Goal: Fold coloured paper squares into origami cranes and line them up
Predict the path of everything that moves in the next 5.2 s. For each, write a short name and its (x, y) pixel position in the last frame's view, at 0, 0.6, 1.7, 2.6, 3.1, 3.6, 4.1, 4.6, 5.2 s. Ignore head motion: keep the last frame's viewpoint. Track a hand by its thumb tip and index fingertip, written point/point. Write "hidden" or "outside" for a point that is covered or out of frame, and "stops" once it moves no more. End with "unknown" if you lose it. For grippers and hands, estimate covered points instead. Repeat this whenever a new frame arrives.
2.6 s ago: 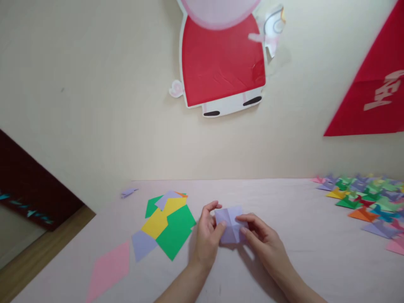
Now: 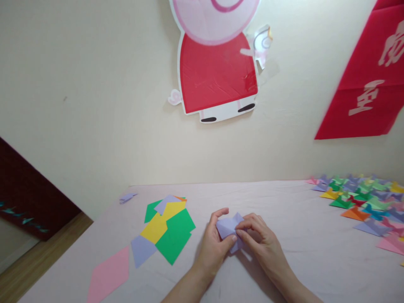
lavender origami paper: (230, 231) (228, 237) (233, 234) (232, 234) (234, 221) (241, 229) (236, 226) (238, 235) (234, 231)
left hand: (239, 237)/(227, 212) (228, 229)/(225, 211) (230, 227)/(231, 231) (230, 226)/(231, 230) (233, 228)/(234, 235) (230, 231)/(235, 235) (233, 232)/(236, 236) (234, 230)/(233, 236) (237, 235)/(234, 232)
right hand: (238, 229)/(238, 234) (237, 232)/(234, 235) (239, 229)/(238, 226) (240, 227)/(242, 235) (238, 233)/(239, 237) (240, 230)/(237, 224) (239, 230)/(238, 232) (238, 229)/(243, 237) (237, 228)/(239, 233)

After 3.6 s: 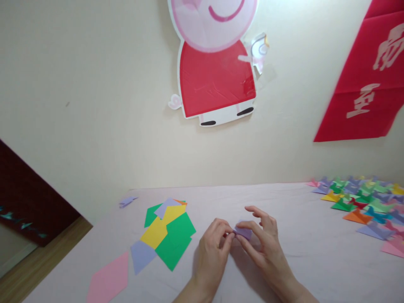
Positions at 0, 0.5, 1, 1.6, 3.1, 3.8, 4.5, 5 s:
lavender origami paper: (242, 233) (237, 230) (239, 240) (235, 235) (240, 255) stops
left hand: (231, 235)/(236, 239) (234, 237)/(237, 241) (235, 234)/(234, 240) (239, 240)/(235, 236) (237, 276)/(243, 259) (232, 279)/(239, 274) unknown
right hand: (241, 235)/(237, 228) (240, 234)/(239, 237) (239, 233)/(244, 241) (238, 233)/(240, 238) (242, 238)/(239, 240) (246, 240)/(240, 236) (264, 264)/(246, 252) (258, 255)/(243, 255)

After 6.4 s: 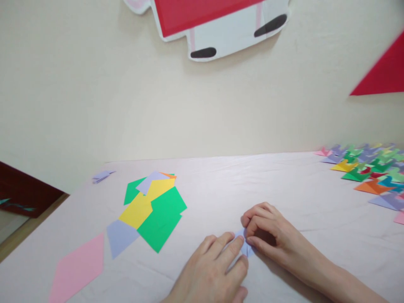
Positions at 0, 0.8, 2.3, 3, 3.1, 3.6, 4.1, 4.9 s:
lavender origami paper: (244, 243) (244, 242) (232, 238) stops
left hand: (247, 289)/(244, 260) (248, 288)/(249, 254) (232, 261)/(231, 236) (230, 249)/(232, 249) (231, 249)/(232, 249) (220, 237)/(226, 248) (219, 237)/(225, 245) (216, 238)/(228, 242)
right hand: (248, 234)/(251, 244) (249, 233)/(251, 241) (255, 247)/(241, 252) (252, 248)/(239, 255) (252, 246)/(239, 255) (252, 250)/(237, 255) (247, 249)/(234, 252) (248, 248)/(235, 249)

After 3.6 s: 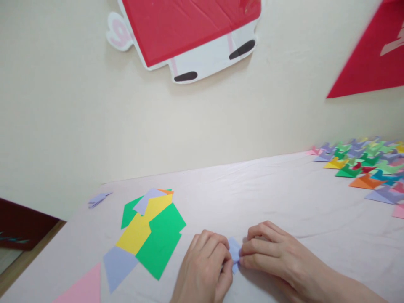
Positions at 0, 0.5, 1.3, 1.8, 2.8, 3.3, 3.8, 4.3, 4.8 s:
lavender origami paper: (234, 254) (234, 250) (235, 252) (236, 254) (235, 249) (234, 249) (232, 255) (234, 255) (244, 257)
left hand: (222, 254)/(229, 266) (222, 253)/(228, 262) (219, 255)/(231, 258) (220, 255)/(231, 258) (221, 253)/(230, 255) unknown
right hand: (255, 266)/(241, 273) (250, 265)/(238, 269) (251, 264)/(238, 266) (258, 263)/(244, 267) (255, 263)/(241, 264) (249, 269)/(240, 263) (251, 265)/(243, 266) (258, 252)/(248, 261) (257, 266)/(251, 262)

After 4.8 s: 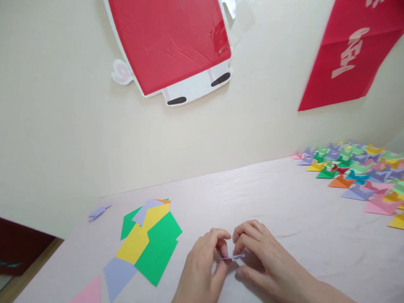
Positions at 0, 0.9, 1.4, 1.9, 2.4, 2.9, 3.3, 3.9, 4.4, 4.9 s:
lavender origami paper: (234, 258) (242, 265) (243, 266) (239, 268) (238, 267) (237, 266) (238, 267) (243, 264) (243, 266) (235, 258)
left hand: (217, 261)/(229, 249) (237, 282)/(238, 267) (237, 285)/(242, 275) unknown
right hand: (246, 265)/(239, 261) (250, 259)/(249, 269) (243, 258)/(250, 266) (244, 258)/(248, 264) (243, 258)/(247, 266) (244, 258)/(247, 265) (243, 256)/(247, 264) (257, 268)/(240, 252) (255, 251)/(241, 250) (247, 250)/(242, 250)

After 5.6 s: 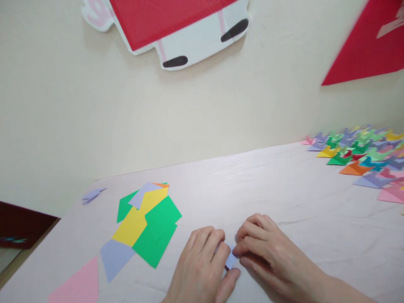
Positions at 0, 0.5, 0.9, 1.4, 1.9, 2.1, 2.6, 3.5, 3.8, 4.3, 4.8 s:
lavender origami paper: (230, 259) (227, 250) (229, 250) (228, 250) (224, 252) (226, 254) (220, 254) (224, 253) (220, 231) (230, 242) (232, 230)
left hand: (232, 262)/(230, 258) (219, 249)/(223, 260) (217, 251)/(221, 258) (216, 250)/(221, 255) (217, 250)/(224, 251) (217, 253)/(224, 253) (209, 268)/(223, 250) (215, 250)/(222, 250) (214, 231)/(215, 233) (226, 228)/(226, 229) (223, 233)/(225, 234)
right hand: (243, 254)/(236, 261) (237, 246)/(237, 256) (240, 244)/(239, 251) (238, 245)/(235, 250) (239, 249)/(229, 252) (244, 249)/(227, 251) (241, 253)/(228, 250) (236, 251)/(228, 251) (226, 233)/(228, 237) (230, 231)/(231, 236) (234, 223)/(238, 228)

